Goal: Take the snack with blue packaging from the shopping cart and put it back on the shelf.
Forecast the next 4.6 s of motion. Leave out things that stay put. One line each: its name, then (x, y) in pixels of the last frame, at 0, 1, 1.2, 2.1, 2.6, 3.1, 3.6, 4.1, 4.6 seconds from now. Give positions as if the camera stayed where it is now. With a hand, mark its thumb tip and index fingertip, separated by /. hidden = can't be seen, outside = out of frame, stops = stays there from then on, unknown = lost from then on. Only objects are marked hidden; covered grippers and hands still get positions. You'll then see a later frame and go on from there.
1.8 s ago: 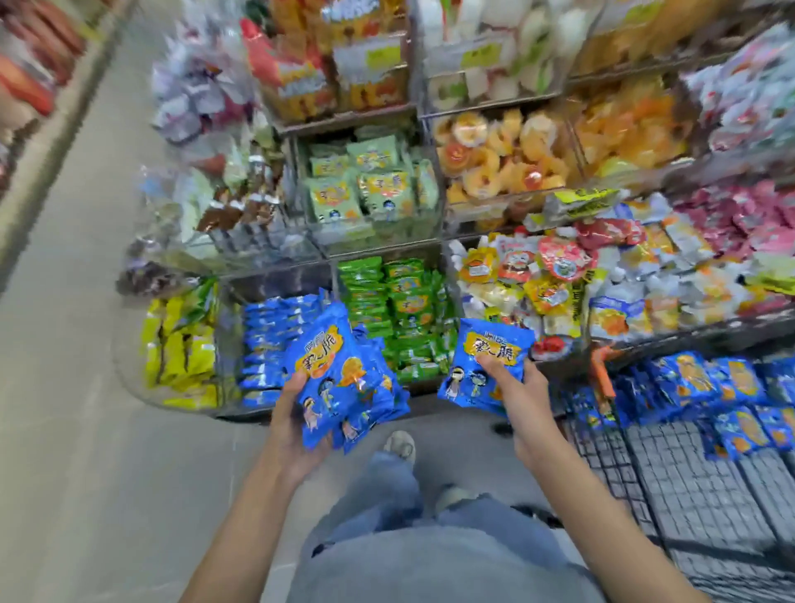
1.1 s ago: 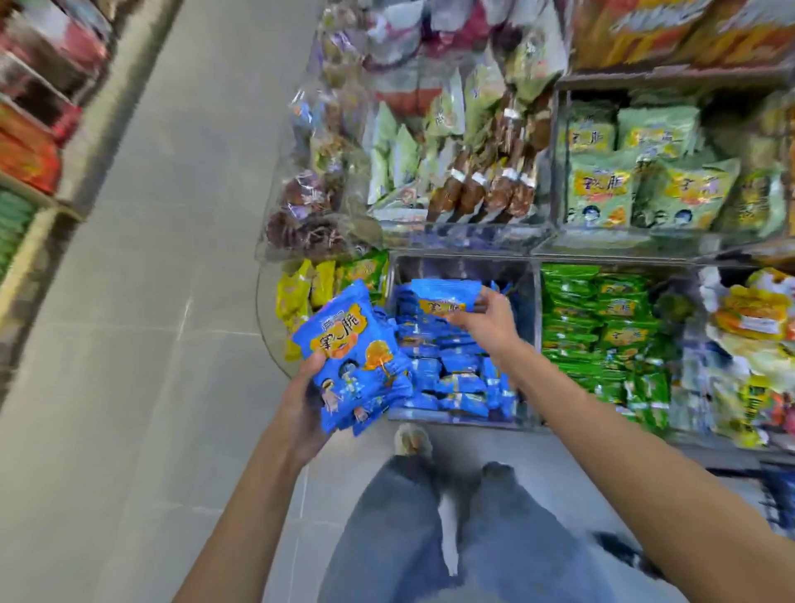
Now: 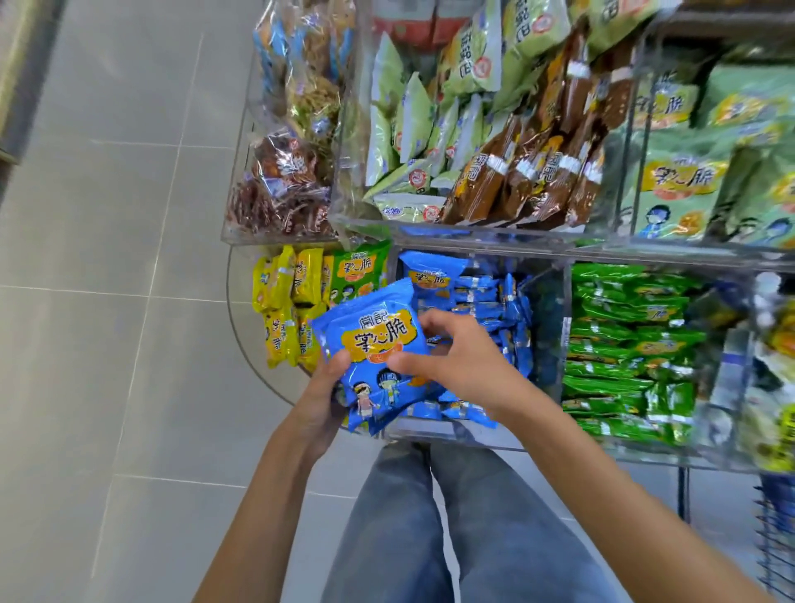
blue snack packet: (376, 349) (430, 299) stops
blue snack packet: hidden (341, 380) (354, 375) (427, 322) (426, 315) stops
blue snack packet: hidden hidden hidden (358, 387) (348, 399) (384, 393) (453, 343) (426, 330) (424, 324)
blue snack packet: hidden hidden hidden hidden hidden hidden (356, 391) (382, 396) (443, 353)
left hand: (355, 353)/(374, 330) (363, 389)/(360, 367) (372, 381)/(371, 358) (361, 372)/(353, 356) (351, 384)/(343, 366) (376, 369)/(367, 358) (354, 375)/(339, 362) (377, 382)/(368, 370) (396, 377)/(378, 351)
right hand: (385, 356)/(395, 338) (430, 313)/(464, 288) (422, 316)/(426, 333) (430, 361)/(440, 340) (434, 326)/(445, 325) (396, 389)/(408, 372) (443, 360)/(454, 341) (423, 340)/(457, 335) (447, 367)/(456, 342)

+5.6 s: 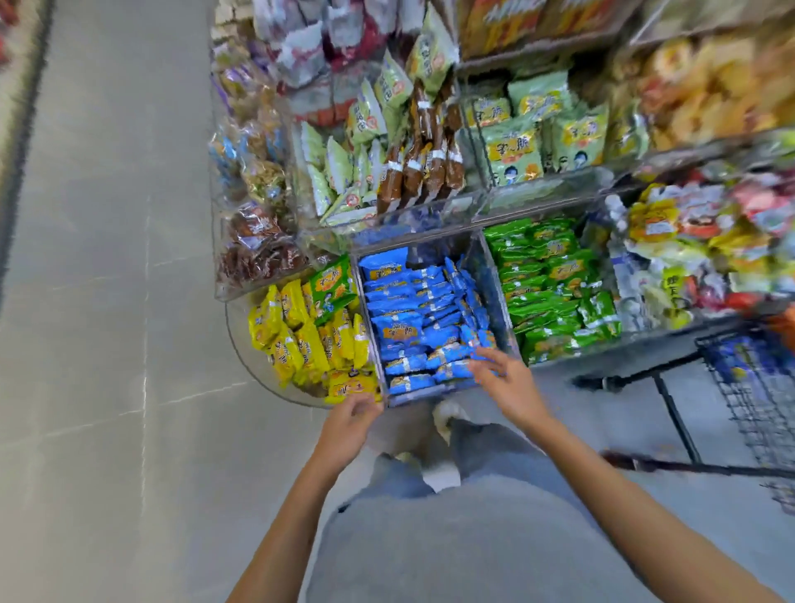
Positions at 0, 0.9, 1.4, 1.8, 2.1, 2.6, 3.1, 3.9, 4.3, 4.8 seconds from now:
blue snack packet: hidden (737, 359) (737, 359) (737, 359) (737, 359) (775, 351) outside outside outside hidden
left hand: (379, 404)/(377, 395) (635, 393)/(634, 387) (745, 303)/(752, 301) outside outside outside outside outside outside outside
right hand: (469, 367)/(472, 354) (747, 519)/(746, 507) outside outside (749, 344)/(754, 363) (783, 357)/outside outside outside outside outside

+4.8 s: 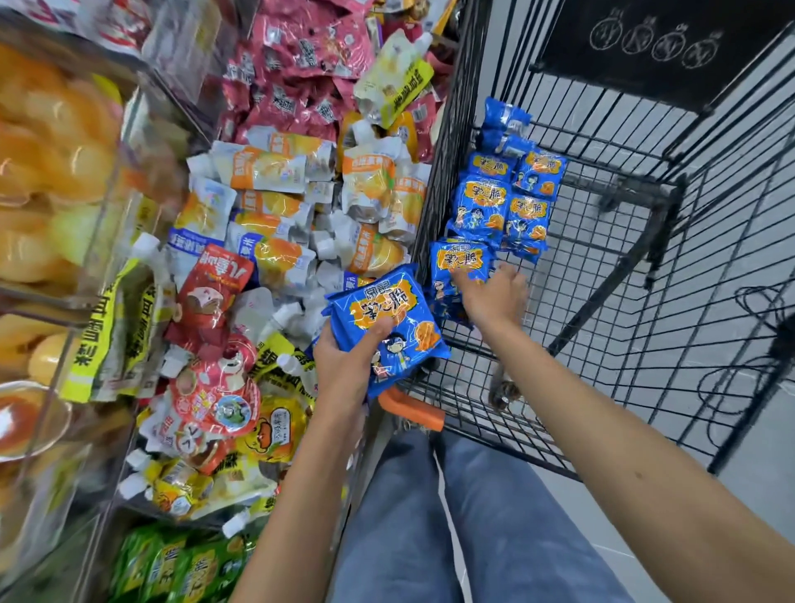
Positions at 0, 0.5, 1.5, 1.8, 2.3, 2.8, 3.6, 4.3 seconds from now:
blue snack packet: (460, 269) (476, 265) (400, 328) (384, 328) hidden hidden hidden hidden
blue snack packet: hidden (461, 297) (463, 261) (484, 272) (411, 324) (350, 330) (310, 376) outside
blue snack packet: hidden hidden hidden hidden (472, 284) (457, 278) (496, 332) outside
left hand: (392, 317)/(373, 309) (389, 312)/(369, 302) (405, 330)/(377, 305) (389, 328)/(350, 306) (429, 320)/(391, 303) (355, 328)/(343, 302) (301, 382)/(312, 342) outside
right hand: (454, 266)/(498, 267) (480, 264)/(485, 257) (447, 267)/(482, 267) (481, 272)/(486, 255) (420, 320)/(427, 280) (450, 264)/(475, 269) (487, 320)/(530, 302) outside

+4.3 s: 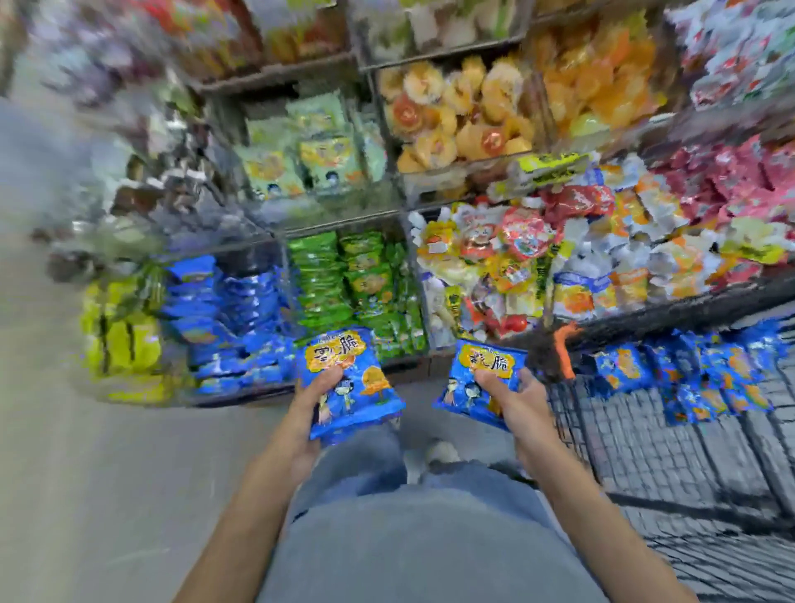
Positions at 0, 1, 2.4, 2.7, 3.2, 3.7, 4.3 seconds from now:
blue snack packet: hidden hidden (96, 431) (104, 433) (133, 408) (148, 403) (201, 377)
blue snack packet: (347, 378) (96, 402) (200, 354) (213, 359) (206, 357) stops
blue snack packet: (482, 382) (204, 336) (209, 341) stops
left hand: (341, 375)/(363, 365) (65, 392)/(104, 391) (84, 417)/(105, 420) (94, 421)/(109, 424) (123, 394)/(129, 398) (110, 399)/(138, 401) (86, 420)/(124, 418)
right hand: (475, 376)/(486, 371) (203, 352)/(217, 345) (201, 369)/(216, 359) (213, 368)/(238, 369) (128, 410)/(137, 398) (150, 405)/(160, 388) (216, 386)/(224, 368)

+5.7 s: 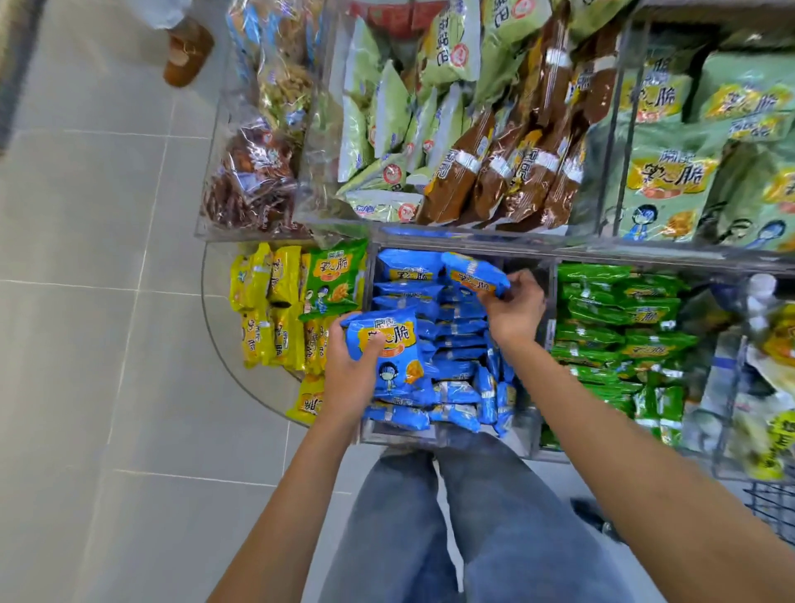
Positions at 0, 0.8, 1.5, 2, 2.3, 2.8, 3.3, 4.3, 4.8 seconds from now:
blue snack packet: (386, 352) (427, 326) (477, 293) (472, 293) (471, 297) (471, 297) (471, 297) hidden hidden
left hand: (377, 331)/(362, 315) (423, 299)/(398, 287) (426, 336)/(408, 289) (425, 338)/(410, 293) (407, 368)/(396, 339) (340, 480)/(344, 465) (606, 581)/(599, 547) outside outside
right hand: (480, 293)/(499, 291) (474, 285)/(477, 286) (477, 301)/(497, 288) (472, 306)/(499, 286) (492, 349)/(509, 328) (479, 519)/(491, 489) outside outside outside

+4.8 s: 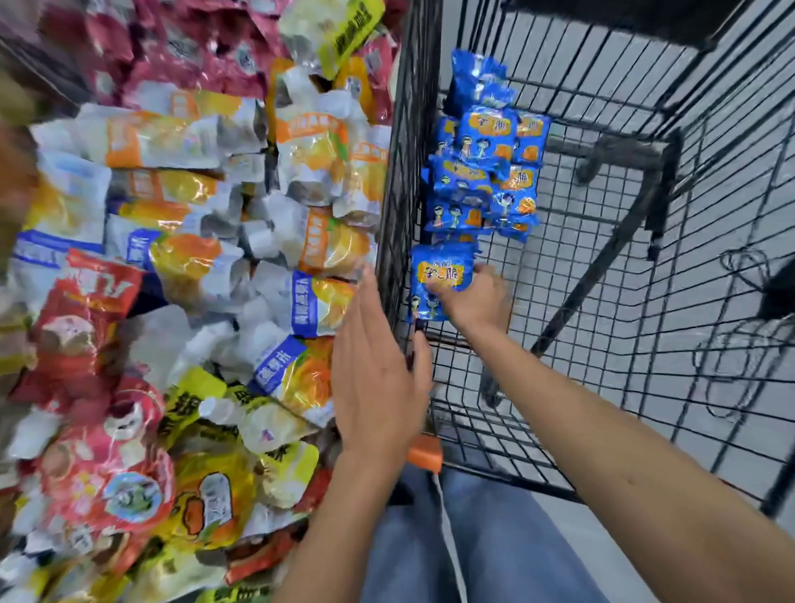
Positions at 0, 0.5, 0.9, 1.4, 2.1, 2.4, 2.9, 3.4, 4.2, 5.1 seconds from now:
blue snack packet: (441, 280) (463, 309) (458, 343) (439, 356) hidden hidden hidden hidden hidden hidden
blue snack packet: hidden (447, 262) (447, 262) (441, 273) (462, 343) (448, 348) (444, 352) hidden hidden hidden
blue snack packet: hidden hidden hidden hidden (454, 275) (447, 281) (517, 280) (474, 334) (462, 352) outside
blue snack packet: hidden hidden hidden hidden hidden hidden (456, 277) (456, 277) (452, 291) outside
left hand: (413, 329)/(360, 265) (436, 334)/(417, 282) (458, 335)/(448, 330) (438, 346)/(430, 338) (478, 324)/(447, 322) (463, 333)/(426, 324) (462, 338)/(424, 327) (504, 320)/(463, 315) (479, 353)/(435, 332) outside
right hand: (428, 276)/(471, 268) (478, 299)/(481, 287) (482, 313)/(467, 317) (428, 278)/(457, 275) (477, 338)/(477, 337) (437, 275)/(465, 275) (514, 280)/(524, 265) (482, 319)/(468, 317) (449, 289)/(478, 287) (587, 602)/(602, 578)

